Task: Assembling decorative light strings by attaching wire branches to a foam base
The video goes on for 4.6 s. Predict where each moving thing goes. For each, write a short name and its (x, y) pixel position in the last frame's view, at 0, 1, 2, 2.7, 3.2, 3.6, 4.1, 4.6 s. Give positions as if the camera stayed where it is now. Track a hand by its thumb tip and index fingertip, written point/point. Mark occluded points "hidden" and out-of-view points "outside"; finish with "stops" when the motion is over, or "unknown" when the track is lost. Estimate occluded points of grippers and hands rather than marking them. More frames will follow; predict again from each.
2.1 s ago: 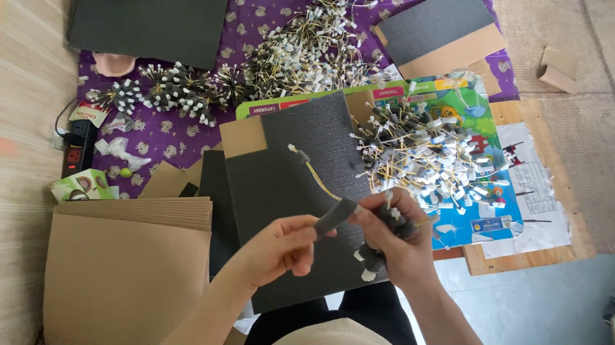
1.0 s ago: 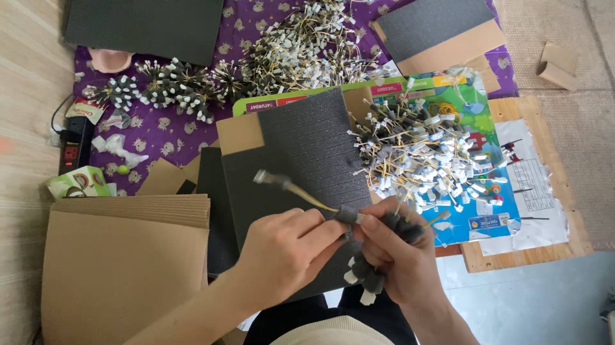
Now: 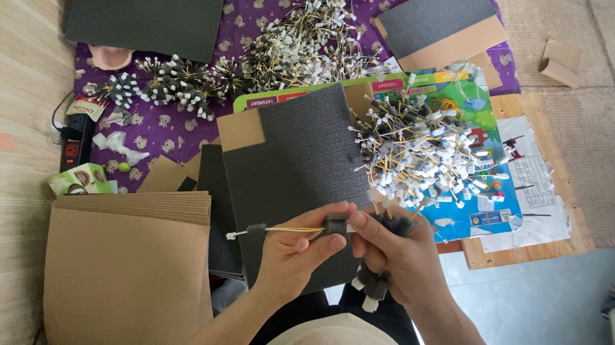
bunch of foam-wrapped wires: (382, 251) (471, 231) (350, 229) (347, 228) (358, 236) (369, 246) (387, 242) (369, 269)
yellow wire with white connectors: hidden hidden (322, 180) (319, 180) (319, 168) (320, 174) (339, 170) (292, 239)
dark foam strip: hidden hidden hidden (185, 148) (297, 250) (313, 259) (336, 235) (317, 232)
left hand: (341, 240)/(344, 208) (423, 177)/(401, 177) (266, 156)/(256, 149) (162, 146)/(158, 139) (320, 220)/(319, 190) (334, 224)/(323, 195) (308, 217)/(304, 223) (317, 203)/(322, 191)
right hand: (360, 214)/(353, 222) (454, 210)/(455, 201) (336, 200)/(331, 202) (336, 200)/(332, 201) (342, 212)/(336, 204) (348, 227)/(349, 218) (370, 220)/(370, 214) (336, 269)/(341, 259)

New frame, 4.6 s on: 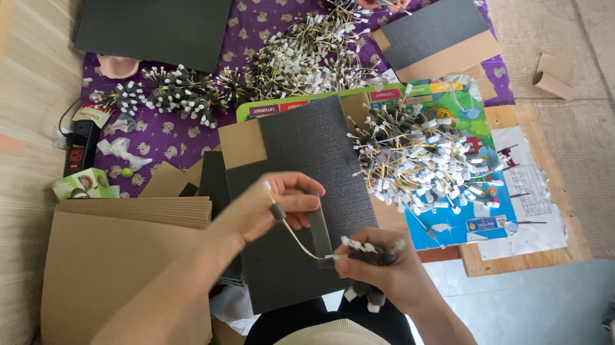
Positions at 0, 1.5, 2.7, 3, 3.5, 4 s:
bunch of foam-wrapped wires: (369, 266) (378, 259) (375, 269) (379, 253) (393, 263) (423, 249)
yellow wire with white connectors: (295, 237) (307, 197) (291, 249) (345, 245) hidden hidden
dark foam strip: (319, 230) (345, 222) (344, 242) hidden hidden hidden
left hand: (319, 202)/(324, 192) (336, 243)/(334, 190) (350, 252)/(347, 229) (362, 274)/(346, 272) (369, 244)/(364, 264) (386, 177)/(381, 184)
right hand: (337, 265)/(342, 256) (355, 242)/(361, 235) (357, 227)/(359, 248) (365, 221)/(351, 206) (379, 238)/(376, 225) (420, 213)/(414, 204)

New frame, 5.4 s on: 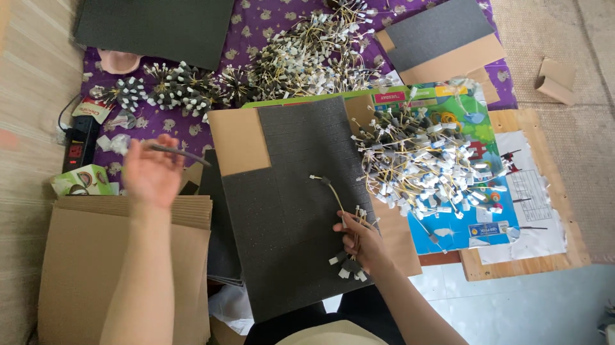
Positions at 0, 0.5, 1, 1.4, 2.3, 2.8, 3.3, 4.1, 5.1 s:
bunch of foam-wrapped wires: (354, 247) (372, 260) (379, 269) (398, 262) (397, 270) (396, 276) (398, 274) (399, 284) (434, 238)
yellow wire with white connectors: (333, 192) (328, 211) (333, 214) (351, 205) (332, 259) (326, 217) (319, 228) (292, 245) hidden
dark foam strip: (181, 153) (309, 257) (320, 261) (349, 234) (359, 255) (362, 235) (360, 225) (357, 249) hidden
left hand: (144, 139)/(159, 148) (332, 232)/(337, 211) (352, 230)/(343, 198) (314, 221)/(310, 241) (361, 277)/(358, 253) (358, 257)/(362, 260) (363, 266)/(361, 201) (360, 266)/(360, 224) (376, 194)/(369, 200)
right hand: (344, 215)/(339, 214) (352, 229)/(350, 226) (353, 244)/(354, 242) (383, 231)/(385, 229) (357, 250)/(366, 252) (381, 242)/(377, 242) (382, 243)/(383, 239) (376, 236)/(378, 267) (427, 205)/(423, 199)

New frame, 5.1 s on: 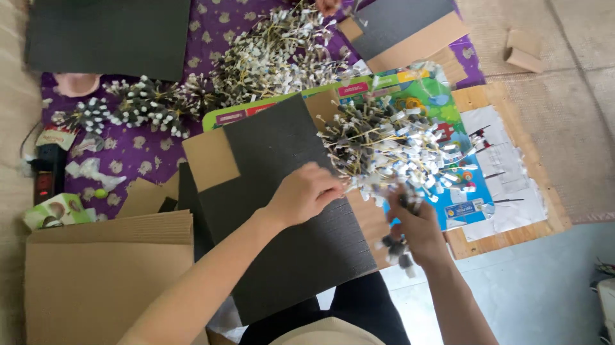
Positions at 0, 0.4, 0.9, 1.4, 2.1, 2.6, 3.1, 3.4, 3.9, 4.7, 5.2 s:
bunch of foam-wrapped wires: (404, 228) (368, 243) (330, 248) (327, 250) (322, 251) (328, 256) (340, 260) (341, 257) (351, 264) (367, 263) (354, 271)
yellow wire with white connectors: hidden (278, 202) (275, 220) (269, 243) (275, 246) (276, 211) (278, 208) (280, 203) (262, 222) (289, 219) (272, 214)
dark foam strip: hidden hidden hidden hidden hidden (225, 238) (292, 260) (295, 255) (299, 246) (324, 243) (315, 230)
left hand: (342, 191)/(335, 197) (279, 206)/(275, 186) (261, 220)/(263, 219) (244, 192)/(244, 186) (229, 177)/(225, 184) (229, 221)/(224, 200) (307, 236)/(293, 211) (307, 230)/(279, 225) (286, 226)/(305, 236) (336, 294)/(337, 278) (311, 263)/(311, 203)
right hand: (393, 196)/(390, 190) (344, 221)/(338, 213) (306, 215)/(294, 221) (297, 239)/(298, 231) (303, 228)/(299, 226) (307, 232)/(304, 228) (325, 238)/(324, 229) (311, 248)/(316, 243) (331, 250)/(334, 240) (341, 237)/(342, 235) (334, 256)/(339, 245)

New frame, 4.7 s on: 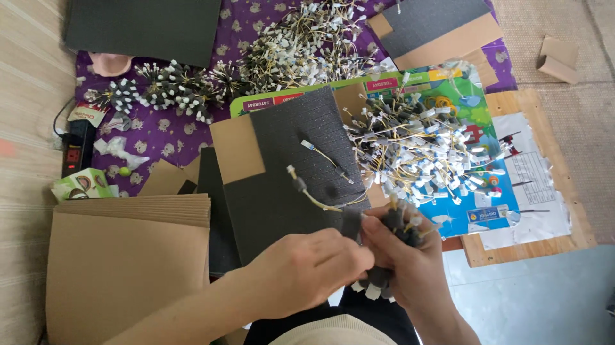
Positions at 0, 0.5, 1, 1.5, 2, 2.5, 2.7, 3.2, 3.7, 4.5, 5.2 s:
bunch of foam-wrapped wires: (392, 249) (381, 254) (386, 253) (387, 250) (393, 246) (380, 229) (352, 231) (332, 237) (331, 235) (345, 246) (355, 243)
yellow wire with white connectors: (315, 200) (303, 191) (294, 230) (341, 222) hidden hidden hidden hidden hidden hidden hidden
yellow wire with white connectors: (328, 159) (328, 159) (328, 159) (328, 159) (329, 160) (334, 176) (326, 172) (310, 192) (305, 192) (305, 220) (295, 194)
dark foam strip: (351, 225) (345, 210) (343, 224) hidden hidden hidden hidden hidden hidden hidden hidden
dark foam strip: hidden hidden hidden hidden hidden hidden hidden hidden hidden (274, 231) (309, 254)
left hand: (364, 274)/(366, 258) (341, 240)/(343, 182) (342, 248)/(346, 202) (347, 253)/(337, 247) (334, 172)/(340, 163) (337, 167)/(335, 169) (334, 172)/(329, 174) (268, 185)/(266, 174) (235, 172)/(235, 170) (275, 211)/(271, 197) (324, 221)/(313, 201)
right hand: (366, 222)/(367, 220) (362, 237)/(367, 228) (364, 223)/(358, 224) (376, 209)/(360, 212) (382, 215)/(374, 211) (371, 197)/(366, 190) (337, 199)/(331, 198) (320, 212)/(320, 214) (318, 219)/(320, 210) (334, 212)/(325, 214) (342, 218)/(339, 214)

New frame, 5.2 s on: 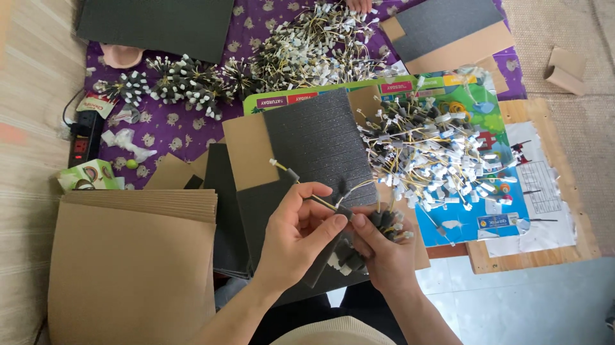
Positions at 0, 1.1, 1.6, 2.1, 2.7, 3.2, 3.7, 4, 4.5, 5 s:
bunch of foam-wrapped wires: (370, 242) (376, 261) (407, 241) (399, 247) (397, 253) (412, 242) (425, 239) (430, 237) (400, 233) (360, 241)
yellow wire with white connectors: (309, 192) (293, 242) (337, 189) (316, 197) (309, 230) hidden hidden hidden hidden hidden
yellow wire with white connectors: (358, 187) (358, 187) (358, 187) (358, 187) (358, 187) (358, 187) (358, 187) (352, 181) (357, 205) (312, 199)
dark foam strip: (325, 251) (329, 217) (368, 223) (360, 208) (359, 223) hidden hidden hidden hidden hidden
left hand: (343, 218)/(332, 198) (321, 192)/(326, 195) (360, 250)/(365, 245) (367, 246)/(378, 213) (364, 245)/(366, 204) (371, 249)/(355, 244) (353, 257)/(349, 256) (360, 208)/(350, 196) (350, 210)/(350, 215) (290, 194)/(274, 170)
right hand: (357, 217)/(354, 213) (353, 252)/(351, 243) (390, 211)/(388, 218) (377, 229)/(382, 218) (381, 216)/(375, 218) (390, 208)/(396, 231) (349, 190)/(352, 190) (431, 199)/(423, 200) (391, 207)/(390, 218) (345, 220)/(335, 222)

